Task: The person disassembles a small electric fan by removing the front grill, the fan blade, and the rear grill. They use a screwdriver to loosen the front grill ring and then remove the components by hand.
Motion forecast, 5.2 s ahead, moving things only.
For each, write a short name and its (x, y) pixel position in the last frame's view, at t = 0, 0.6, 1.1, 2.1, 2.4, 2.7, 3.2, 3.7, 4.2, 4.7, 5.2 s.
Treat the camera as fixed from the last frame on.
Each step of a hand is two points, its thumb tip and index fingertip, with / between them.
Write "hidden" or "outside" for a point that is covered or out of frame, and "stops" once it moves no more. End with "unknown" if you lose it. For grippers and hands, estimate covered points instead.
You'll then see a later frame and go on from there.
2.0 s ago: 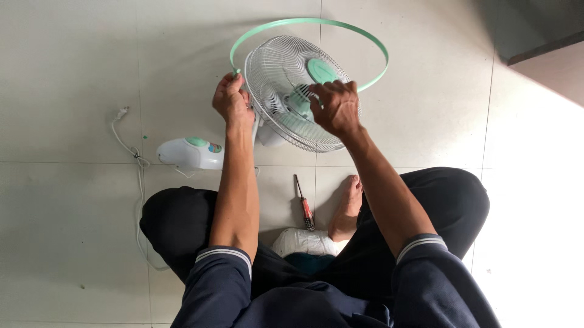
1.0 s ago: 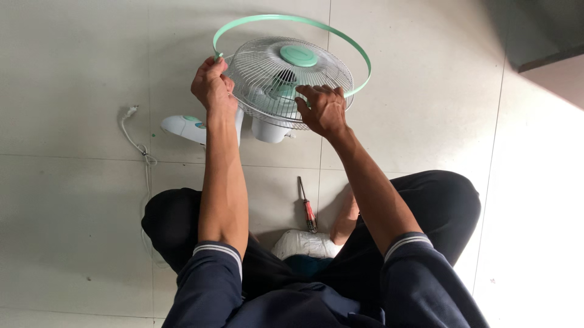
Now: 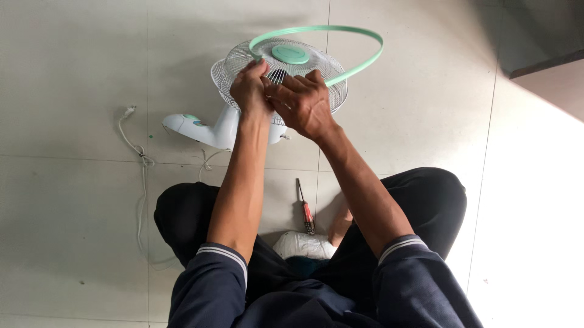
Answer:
green plastic grill ring: (363, 31) (393, 22) (337, 62) (344, 65) (351, 72) (352, 72) (350, 67) (351, 70) (348, 69) (353, 74) (360, 71)
left hand: (262, 62)/(260, 60) (289, 63)/(290, 60) (306, 80)/(298, 76) (295, 76)/(292, 73) (296, 77)/(295, 72) (297, 80)/(298, 73) (289, 75)/(286, 73) stops
right hand: (267, 93)/(270, 94) (300, 94)/(299, 92) (302, 94)/(302, 93) (300, 94)/(301, 91) (299, 93)/(301, 86) (303, 93)/(289, 79) (299, 102)/(298, 91) (293, 105)/(288, 97) (295, 108)/(293, 99) (300, 103)/(296, 92) (299, 101)/(300, 95)

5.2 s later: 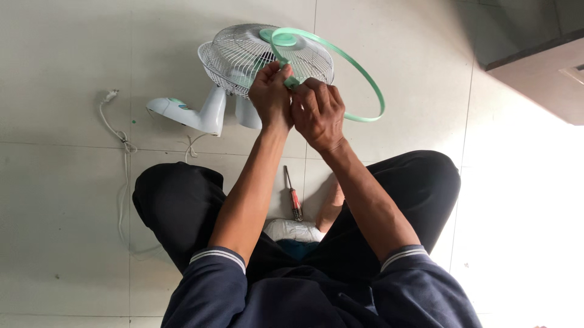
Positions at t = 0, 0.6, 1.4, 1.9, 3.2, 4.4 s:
green plastic grill ring: (356, 65) (349, 69) (535, 57) (513, 27) outside outside
left hand: (286, 66)/(281, 63) (294, 66)/(290, 62) (368, 119)/(366, 114) (330, 117)/(328, 113) (301, 154)/(293, 143) (236, 76)/(218, 51)
right hand: (296, 92)/(298, 85) (301, 86)/(297, 70) (394, 152)/(385, 142) (373, 140)/(366, 136) (408, 152)/(422, 139) (327, 56)/(331, 69)

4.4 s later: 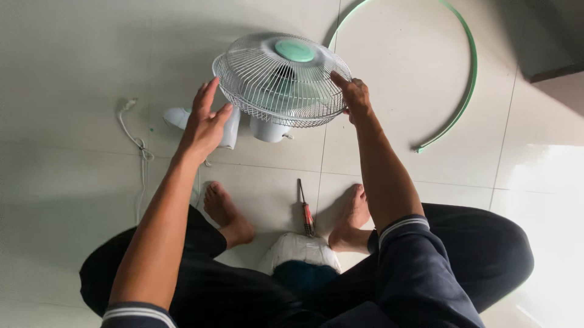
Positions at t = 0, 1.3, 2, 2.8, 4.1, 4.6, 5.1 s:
front wire grill with green badge: (287, 75) (460, 40) (407, 68) (414, 51) stops
white fan body with rear grill: (266, 123) (276, 126) (279, 123) (281, 124) (266, 131) (267, 136) (266, 137)
left hand: (233, 106)/(217, 79) (265, 116)/(226, 88) (262, 118)/(228, 86) (255, 121)/(225, 94) (248, 174)/(235, 148) (254, 175)/(243, 152) (249, 173)/(230, 152)
right hand: (335, 77)/(341, 89) (505, 44)/(573, 23) (381, 117)/(374, 93) (390, 107)/(393, 84) (334, 140)/(341, 119) (336, 131)/(338, 123) (360, 121)/(371, 109)

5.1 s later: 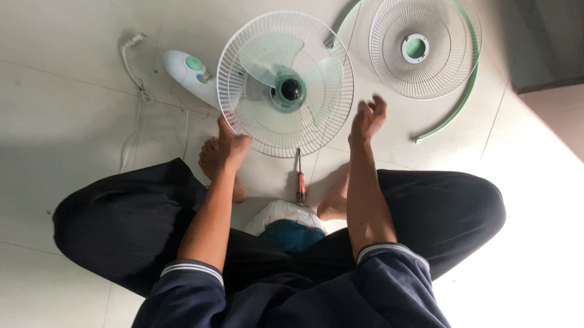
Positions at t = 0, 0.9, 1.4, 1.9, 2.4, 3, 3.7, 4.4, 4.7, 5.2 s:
left hand: (248, 138)/(231, 112) (246, 136)/(226, 108) (243, 137)/(227, 110) (243, 134)/(230, 112) (240, 121)/(220, 103) (246, 110)/(244, 113) stops
right hand: (362, 104)/(374, 94) (312, 123)/(314, 125) (321, 101)/(326, 88) (314, 111)/(324, 105) (307, 112)/(317, 94) (285, 100)/(287, 79) (282, 99)/(288, 82) (279, 99)/(296, 90) (277, 95)/(300, 97) (278, 95)/(299, 95)

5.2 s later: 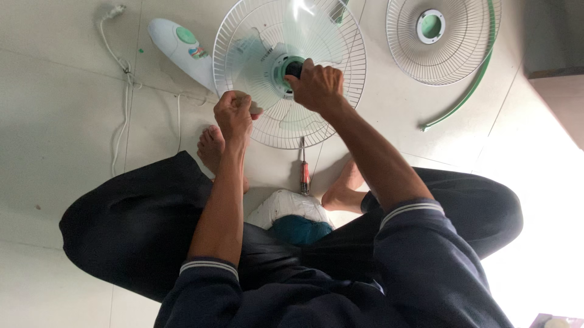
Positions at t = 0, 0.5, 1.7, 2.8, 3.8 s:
white fan body with rear grill: (272, 86) (272, 86) (273, 77) (275, 77) (268, 73)
translucent green fan blade: (286, 72) (291, 78) (292, 66) (296, 62) (292, 60)
black blade cap nut: (294, 70) (299, 80) (306, 61) (306, 58) (305, 55)
left hand: (249, 94)/(249, 95) (254, 90)/(244, 92) (260, 90)/(261, 97) (265, 92)/(263, 104) (269, 96)/(265, 102)
right hand: (288, 77)/(310, 78) (301, 64)/(316, 66) (299, 50)/(316, 46) (301, 54)/(314, 46) (298, 44)/(320, 63)

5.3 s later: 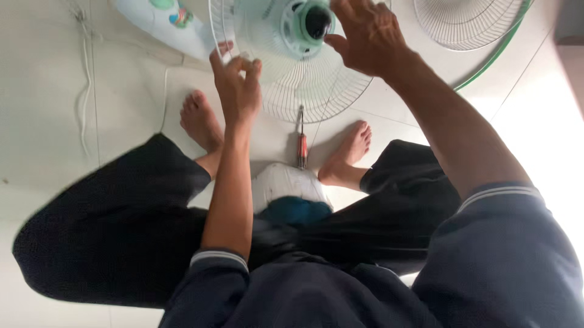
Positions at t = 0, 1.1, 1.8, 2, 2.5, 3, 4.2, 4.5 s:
white fan body with rear grill: (270, 46) (282, 52) (281, 56) (279, 53) (279, 50) stops
translucent green fan blade: (305, 26) (307, 36) (304, 41) (304, 38) (302, 35) stops
black blade cap nut: (317, 21) (316, 33) (313, 39) (312, 38) (311, 33) (314, 35) (315, 34) (320, 36)
left hand: (258, 69)/(253, 80) (254, 67)/(249, 78) (247, 58)/(242, 61) (243, 53)/(244, 60) (237, 49)/(235, 54) (238, 47)/(236, 51) (246, 51)/(241, 54) (247, 51)/(244, 53)
right hand: (328, 43)/(335, 17) (319, 41)/(329, 24) (313, 31)/(329, 32) (327, 43)/(333, 25) (312, 75)/(323, 51) (321, 79)/(323, 60) (312, 44)/(317, 18) (317, 49)/(326, 25)

